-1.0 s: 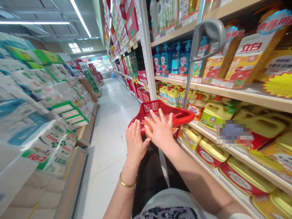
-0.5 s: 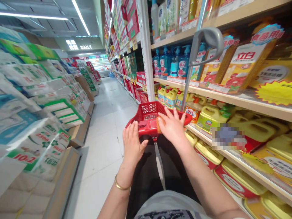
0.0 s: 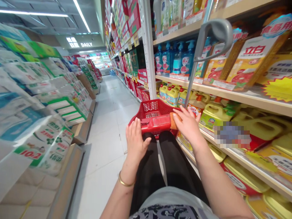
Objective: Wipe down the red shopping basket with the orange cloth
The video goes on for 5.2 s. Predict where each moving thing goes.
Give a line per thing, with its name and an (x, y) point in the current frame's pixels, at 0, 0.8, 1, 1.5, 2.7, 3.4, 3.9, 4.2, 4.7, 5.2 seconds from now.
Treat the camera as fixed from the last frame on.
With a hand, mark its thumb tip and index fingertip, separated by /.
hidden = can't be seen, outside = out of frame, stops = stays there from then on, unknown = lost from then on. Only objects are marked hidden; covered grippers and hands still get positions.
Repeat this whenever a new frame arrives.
orange cloth: (174, 120) (166, 123) (147, 127) (158, 124) (166, 122) (157, 125) (170, 121) (150, 127) (154, 127) (171, 119)
left hand: (151, 139)/(140, 119) (151, 139)/(139, 120) (151, 138)/(139, 120) (151, 139)/(140, 119) (151, 139)/(140, 120) (151, 140)/(140, 120) (151, 139)/(140, 120) (152, 138)/(141, 119) (154, 121)/(149, 109) (153, 121)/(148, 110)
right hand: (173, 114)/(171, 110) (166, 117)/(164, 111) (145, 127)/(144, 118) (159, 119)/(157, 113) (165, 115)/(163, 110) (156, 118)/(154, 112) (170, 114)/(168, 109) (149, 124)/(147, 116) (157, 119)/(155, 113) (174, 116)/(173, 109)

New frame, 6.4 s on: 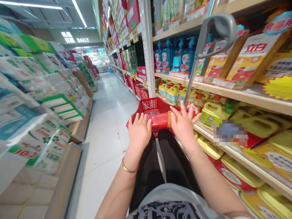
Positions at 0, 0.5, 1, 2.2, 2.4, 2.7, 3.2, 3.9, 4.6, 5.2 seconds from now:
red shopping basket cart: (154, 114) (154, 114) (154, 113) (155, 112) (154, 113) (155, 112) (154, 114) (145, 111) (130, 110) (141, 118)
orange cloth: (170, 119) (175, 118) (158, 123) (154, 124) (169, 114) (161, 121) (174, 120) (166, 112) (169, 131) (167, 119)
left hand: (150, 121)/(147, 115) (145, 122)/(146, 116) (140, 120)/(141, 117) (139, 120)/(142, 117) (141, 121)/(141, 116) (141, 122)/(141, 114) (139, 119)/(142, 119) (132, 118)/(135, 116) (151, 107)/(150, 105) (125, 121)/(121, 116)
right hand: (172, 115)/(170, 107) (177, 114)/(175, 108) (156, 127)/(154, 116) (150, 116)/(148, 114) (167, 109)/(163, 110) (162, 118)/(159, 111) (177, 115)/(173, 109) (169, 110)/(166, 106) (174, 123)/(170, 122) (172, 111)/(167, 110)

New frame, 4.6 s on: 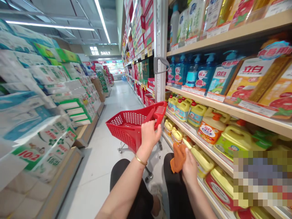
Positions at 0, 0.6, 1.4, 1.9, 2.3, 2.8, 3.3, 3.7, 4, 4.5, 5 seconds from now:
red shopping basket cart: (135, 126) (146, 134) (152, 135) (156, 137) (157, 141) (158, 151) (158, 148) (158, 149) (157, 147) (154, 147) (160, 151)
orange cloth: (178, 157) (177, 143) hidden hidden hidden (205, 158) (190, 152) (178, 147) (195, 139) (171, 150) (173, 161)
left hand: (159, 125)/(157, 123) (129, 136)/(125, 130) (134, 133)/(130, 132) (140, 141)/(137, 136) (141, 142)/(137, 140) (139, 152)/(135, 146) (138, 155)/(133, 142) (138, 155)/(131, 144) (140, 155)/(135, 144) (140, 160)/(137, 158) (137, 163)/(135, 159)
right hand: (185, 148)/(179, 145) (183, 135)/(178, 131) (163, 124)/(166, 126) (169, 126)/(172, 129) (173, 131)/(176, 134) (176, 145)/(180, 150) (172, 145)/(173, 145) (182, 146)/(181, 140) (196, 141)/(194, 131) (172, 142)/(176, 145) (175, 152)/(179, 156)

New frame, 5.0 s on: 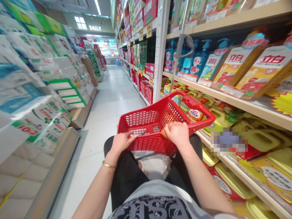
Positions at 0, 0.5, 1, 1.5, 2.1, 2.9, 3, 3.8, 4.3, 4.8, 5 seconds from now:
orange cloth: (165, 131) (153, 133) (174, 132) (145, 135) (173, 125) (169, 127) (166, 128) (149, 134) (146, 132) (128, 139) (156, 132)
left hand: (135, 135)/(133, 133) (131, 131)/(131, 122) (131, 131)/(130, 121) (131, 132)/(129, 121) (131, 132)/(130, 122) (130, 129)/(129, 120) (129, 127)/(127, 119) (127, 140)/(122, 123) (126, 142)/(118, 127) (116, 144)/(111, 131) (129, 142)/(122, 126)
right hand: (167, 124)/(170, 128) (152, 127)/(154, 130) (170, 119)/(172, 121) (140, 133)/(146, 134) (176, 112)/(172, 114) (167, 121)/(172, 115) (161, 123)/(168, 117) (144, 129)/(152, 120) (141, 133)/(146, 122) (125, 139)/(129, 126) (152, 132)/(154, 122)

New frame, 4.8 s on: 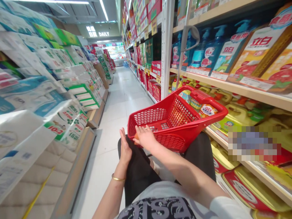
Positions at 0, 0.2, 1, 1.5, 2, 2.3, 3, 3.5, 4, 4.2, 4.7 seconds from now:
orange cloth: (137, 138) (165, 131) (185, 128) (173, 130) (166, 133) (202, 125) (200, 124) (189, 126) (189, 129) (187, 128) (187, 127)
left hand: (126, 143)/(121, 131) (138, 141)/(131, 126) (149, 135)/(143, 123) (148, 134)/(144, 123) (161, 130)/(158, 116) (165, 129)/(161, 116) (165, 128)/(160, 116) (165, 128)/(161, 115) (164, 129)/(160, 116) (163, 127)/(158, 116) (160, 124)/(156, 115)
right hand: (134, 138)/(138, 126) (161, 132)/(162, 122) (180, 124)/(182, 114) (172, 126)/(171, 118) (165, 128)/(164, 121) (204, 115)/(203, 108) (202, 112)/(200, 107) (185, 115)/(185, 116) (188, 118)/(190, 122) stops

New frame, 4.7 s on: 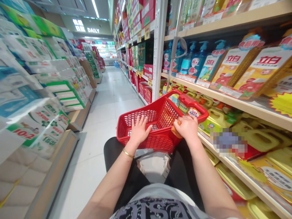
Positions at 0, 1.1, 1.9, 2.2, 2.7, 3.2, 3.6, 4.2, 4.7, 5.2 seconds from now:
orange cloth: (176, 129) (164, 131) (155, 133) (182, 128) (169, 132) (148, 135) (170, 130) (172, 129) (158, 134) (142, 141)
left hand: (151, 126)/(147, 117) (153, 127)/(148, 116) (150, 125)/(147, 116) (150, 125)/(147, 116) (140, 127)/(135, 119) (139, 129)/(134, 121) (137, 131)/(135, 122) (139, 134)/(135, 124) stops
right hand: (176, 120)/(178, 124) (164, 122)/(165, 115) (154, 127)/(155, 121) (184, 119)/(185, 112) (172, 124)/(172, 117) (149, 129)/(149, 122) (171, 122)/(173, 115) (173, 123)/(176, 115) (157, 128)/(158, 121) (142, 133)/(143, 125)

